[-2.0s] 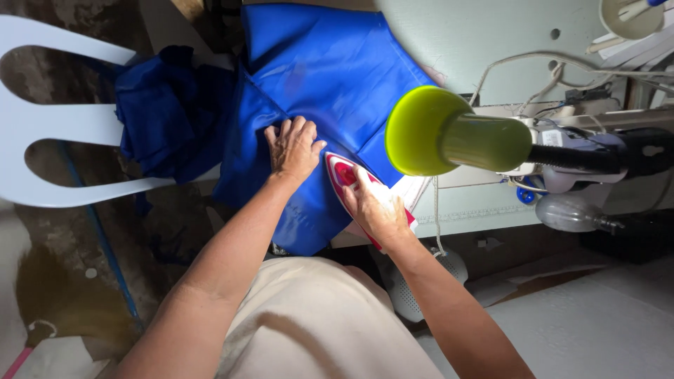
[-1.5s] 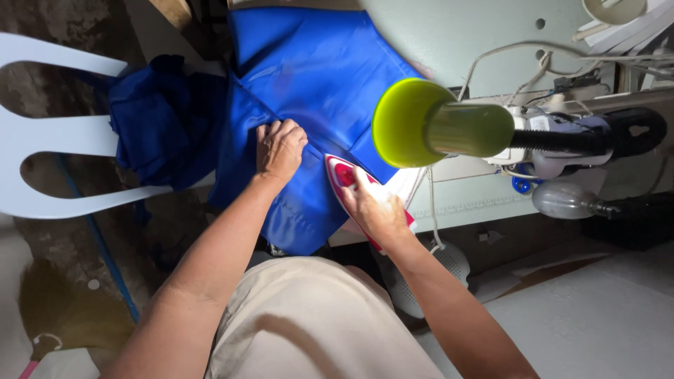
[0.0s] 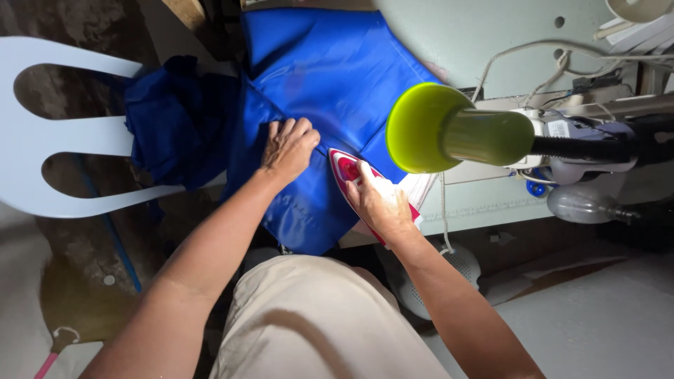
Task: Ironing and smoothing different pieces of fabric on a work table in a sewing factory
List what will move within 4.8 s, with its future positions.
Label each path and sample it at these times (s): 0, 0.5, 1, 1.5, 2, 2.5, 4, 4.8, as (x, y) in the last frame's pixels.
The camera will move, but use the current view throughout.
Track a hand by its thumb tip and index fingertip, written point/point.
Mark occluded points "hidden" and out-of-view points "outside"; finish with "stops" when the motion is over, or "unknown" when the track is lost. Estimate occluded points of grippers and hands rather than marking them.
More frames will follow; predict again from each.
pink and white iron: (372, 194) (361, 192) (348, 175) (343, 175) (374, 203) (342, 172) (353, 181) (343, 171)
left hand: (315, 143)/(311, 142) (287, 150)/(304, 140) (280, 148)/(296, 136) (276, 143)/(291, 132) (297, 155)/(298, 130) (287, 146)/(290, 128) (294, 145)/(292, 129) (290, 151)/(291, 128)
right hand: (348, 185)/(356, 165) (335, 181)/(345, 162) (322, 169)/(333, 152) (316, 165)/(328, 150) (354, 190)/(363, 172) (318, 167)/(329, 151) (329, 175)/(342, 159) (319, 167)/(333, 149)

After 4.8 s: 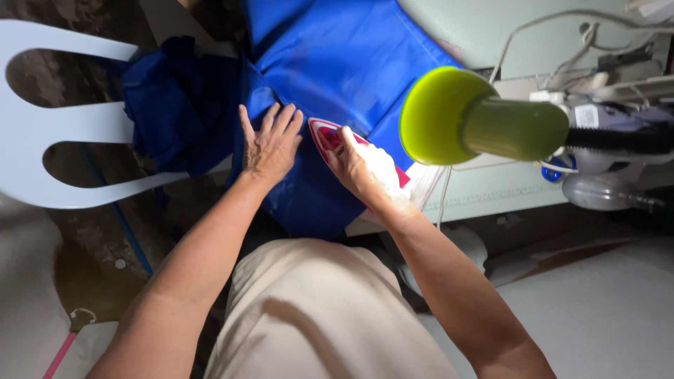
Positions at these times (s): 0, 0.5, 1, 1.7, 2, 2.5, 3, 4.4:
pink and white iron: (354, 162) (366, 178) (376, 185) (373, 187) (370, 184) (400, 212) (358, 169) (387, 196)
left hand: (299, 140)/(300, 116) (299, 141)/(299, 116) (299, 141)/(299, 116) (301, 142)/(300, 118) (320, 134)/(302, 119) (334, 146)/(300, 118) (293, 138)/(302, 118) (327, 142)/(301, 123)
right hand: (329, 158)/(343, 139) (339, 166)/(352, 151) (352, 176)/(364, 160) (346, 174)/(360, 160) (344, 169)/(356, 154) (378, 201)/(385, 181) (331, 160)/(346, 147) (362, 185)/(372, 167)

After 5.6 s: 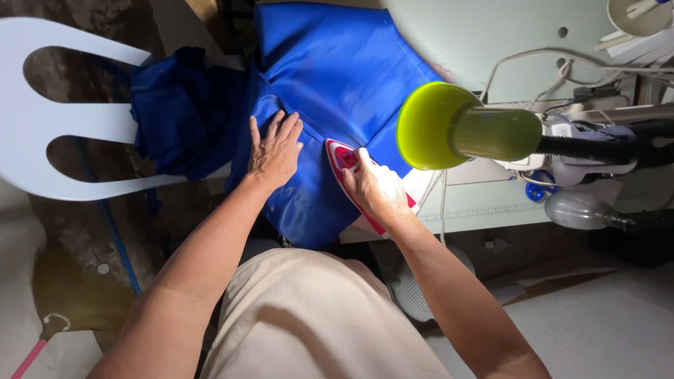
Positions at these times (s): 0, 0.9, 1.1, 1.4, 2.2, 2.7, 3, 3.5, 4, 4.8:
pink and white iron: (366, 184) (383, 200) (394, 211) (400, 215) (351, 168) (356, 176) (374, 194) (360, 180) (397, 216) (356, 177)
left hand: (299, 146)/(300, 124) (335, 148)/(304, 129) (336, 152)/(303, 127) (332, 150)/(303, 126) (290, 141)/(303, 126) (295, 139)/(301, 126) (293, 138)/(300, 126) (310, 136)/(303, 128) (336, 153)/(304, 128) (308, 136)/(304, 125)
right hand: (344, 170)/(357, 159) (361, 186)/(372, 172) (374, 197)/(383, 181) (380, 202)/(387, 185) (323, 157)/(337, 145) (331, 163)/(345, 151) (350, 178)/(362, 166) (334, 164)/(348, 152) (377, 203)/(384, 187) (329, 163)/(343, 150)

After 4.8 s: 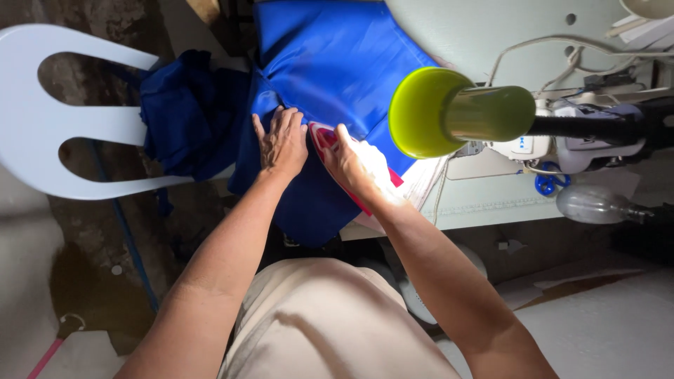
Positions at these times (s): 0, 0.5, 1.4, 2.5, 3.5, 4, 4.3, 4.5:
pink and white iron: (352, 164) (398, 207) (514, 237) (495, 209) (500, 214) stops
blue satin garment: (329, 112) (329, 112) (329, 112) (329, 112) (342, 148) (344, 161) (343, 161) (333, 153)
left hand: (305, 125)/(301, 115) (334, 143)/(301, 117) (330, 142)/(299, 119) (329, 150)/(300, 115) (338, 185)/(336, 151) (263, 69)/(267, 56) (305, 51)/(294, 38) (306, 25)/(301, 13)
right hand: (324, 150)/(338, 137) (377, 193)/(386, 178) (495, 242)/(537, 250) (494, 234)/(492, 220) (417, 207)/(418, 219) (423, 224)/(426, 233) (417, 219)/(421, 227) (394, 217)/(395, 229)

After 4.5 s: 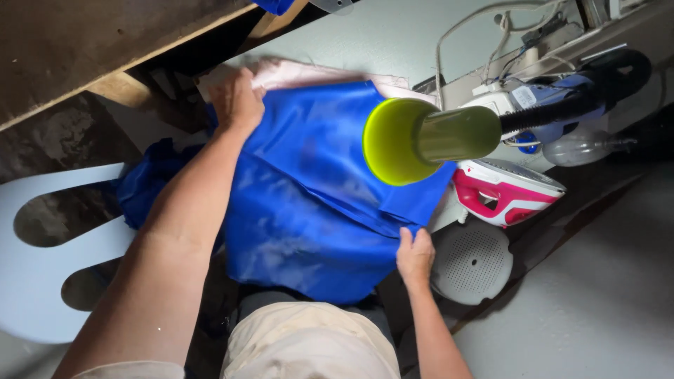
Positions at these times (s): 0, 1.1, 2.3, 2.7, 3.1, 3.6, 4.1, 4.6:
blue satin garment: (329, 192) (339, 207) (324, 170) (318, 171) stops
left hand: (259, 88)/(251, 80) (291, 146)/(288, 111) (322, 173)/(320, 134) (351, 258)/(362, 222) (350, 257)/(361, 222) (354, 257)/(363, 220) (369, 252)/(377, 217) (371, 243)/(371, 208)
right hand: (408, 228)/(413, 237) (489, 299)/(490, 303) (389, 223)/(396, 207) (372, 169)/(377, 158) (381, 161)/(388, 153) (377, 158)/(386, 152) (377, 227)/(381, 219) (371, 235)/(381, 215)

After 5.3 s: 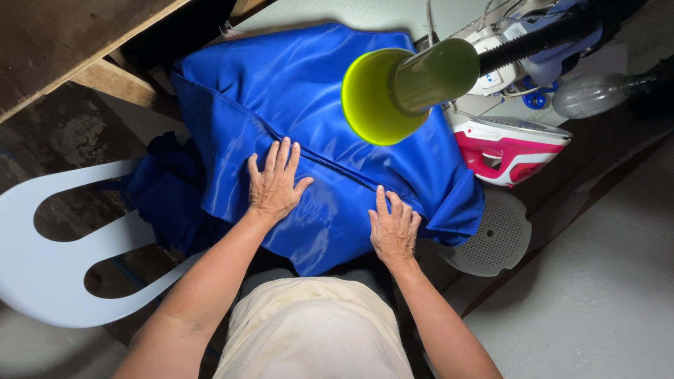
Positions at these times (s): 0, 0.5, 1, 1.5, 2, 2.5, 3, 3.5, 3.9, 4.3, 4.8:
clear spray bottle with black nozzle: (598, 94) (598, 94) (598, 94) (598, 94) (598, 94) (598, 94) (673, 133) (461, 252) (428, 229) (388, 204) (526, 247)
left hand: (313, 179)/(298, 146) (332, 165)/(293, 143) (340, 171)/(300, 147) (349, 174)/(308, 150) (371, 183)/(310, 149) (374, 179)/(304, 145) (372, 182)/(307, 146) (371, 185)/(311, 151) (372, 183)/(311, 150) (356, 182)/(310, 149) (369, 185)/(308, 151)
right hand: (370, 210)/(378, 189) (369, 211)/(376, 188) (367, 207)/(375, 184) (350, 208)/(363, 184) (367, 230)/(389, 198) (606, 111)/(655, 105) outside (429, 226)/(433, 229) (391, 207)/(397, 209) (350, 183)/(359, 182) (533, 201)/(513, 197)

